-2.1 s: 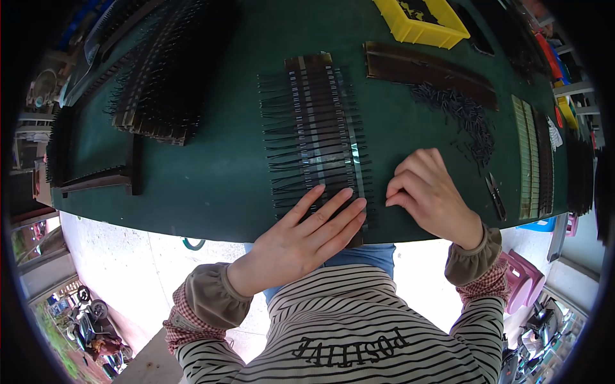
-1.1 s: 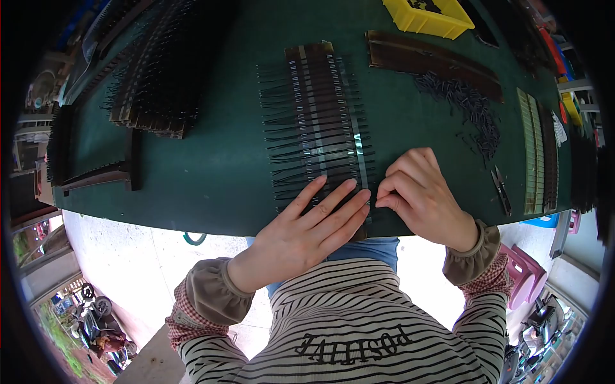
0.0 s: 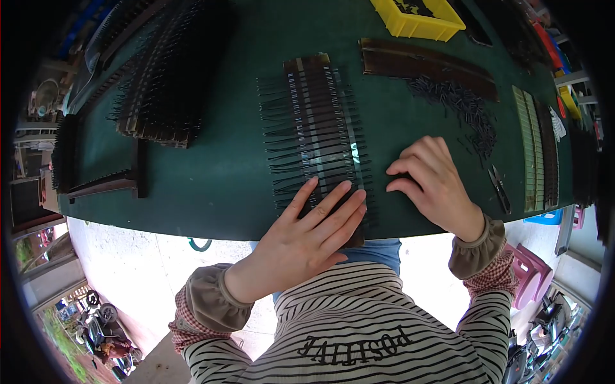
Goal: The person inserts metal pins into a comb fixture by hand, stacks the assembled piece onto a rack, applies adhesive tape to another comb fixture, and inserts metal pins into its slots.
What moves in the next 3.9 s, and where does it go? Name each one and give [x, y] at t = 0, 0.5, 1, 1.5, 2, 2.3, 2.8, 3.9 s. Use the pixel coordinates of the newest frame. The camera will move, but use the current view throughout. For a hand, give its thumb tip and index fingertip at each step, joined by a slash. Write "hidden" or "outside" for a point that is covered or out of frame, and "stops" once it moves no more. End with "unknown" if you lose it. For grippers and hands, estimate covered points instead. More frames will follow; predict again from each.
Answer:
right hand: [394, 184]/[402, 174] [390, 200]/[395, 194] [401, 185]/[407, 175] [427, 166]/[435, 156] [383, 194]/[388, 189] [377, 196]/[383, 192] [460, 149]/[468, 140] [383, 197]/[389, 191]

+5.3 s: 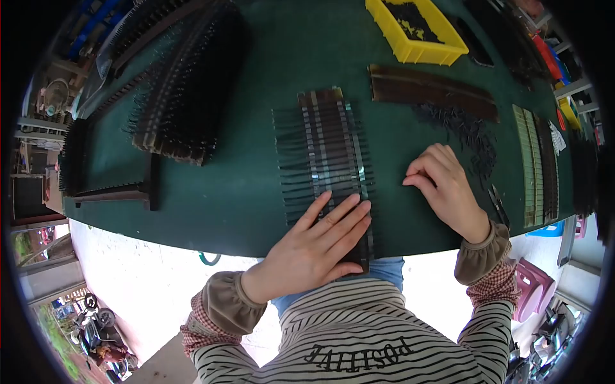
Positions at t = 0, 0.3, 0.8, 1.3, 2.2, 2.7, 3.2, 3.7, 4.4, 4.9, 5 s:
right hand: [408, 181]/[417, 174] [407, 192]/[415, 186] [379, 217]/[388, 211] [455, 162]/[461, 152] [466, 142]/[474, 141] [429, 176]/[437, 172] [390, 223]/[397, 218] [386, 221]/[390, 213] [450, 142]/[458, 142] [408, 192]/[412, 187] [399, 206]/[404, 202]

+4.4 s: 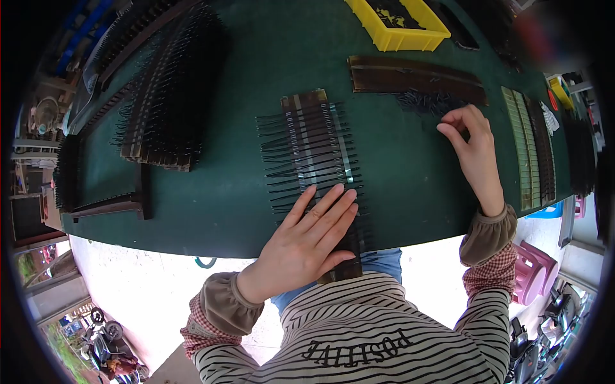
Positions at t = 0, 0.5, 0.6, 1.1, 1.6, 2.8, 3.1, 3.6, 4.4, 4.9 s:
brown comb fixture with black wires and tape: [323, 183] [322, 184] [321, 184] [321, 184] [287, 197] [322, 184] [322, 183] [322, 185] [322, 194] [323, 193]
left hand: [347, 260]/[353, 207] [347, 257]/[352, 210] [347, 257]/[352, 211] [346, 257]/[351, 211] [353, 345]/[334, 377] [338, 245]/[351, 203] [338, 245]/[351, 198] [338, 246]/[351, 198] [350, 250]/[351, 201] [346, 249]/[352, 203]
right hand: [437, 128]/[445, 128] [396, 182]/[400, 176] [388, 197]/[392, 193] [378, 202]/[380, 193] [448, 134]/[454, 132] [373, 192]/[378, 187] [372, 192]/[378, 188] [377, 183]/[383, 176] [410, 158]/[413, 152] [374, 193]/[380, 188]

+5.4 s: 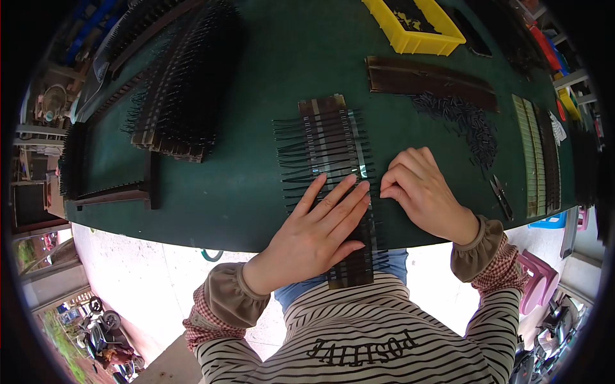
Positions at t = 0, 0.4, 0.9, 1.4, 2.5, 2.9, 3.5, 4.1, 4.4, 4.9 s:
brown comb fixture with black wires and tape: [339, 189] [339, 189] [340, 190] [340, 189] [339, 194] [339, 196] [339, 206] stops
right hand: [383, 193]/[390, 188] [379, 194]/[387, 189] [376, 195]/[385, 191] [450, 127]/[455, 121] [380, 199]/[387, 193] [455, 125]/[460, 116] [452, 127]/[459, 126] [421, 165]/[429, 160] [399, 187]/[407, 182] [386, 201]/[394, 197]

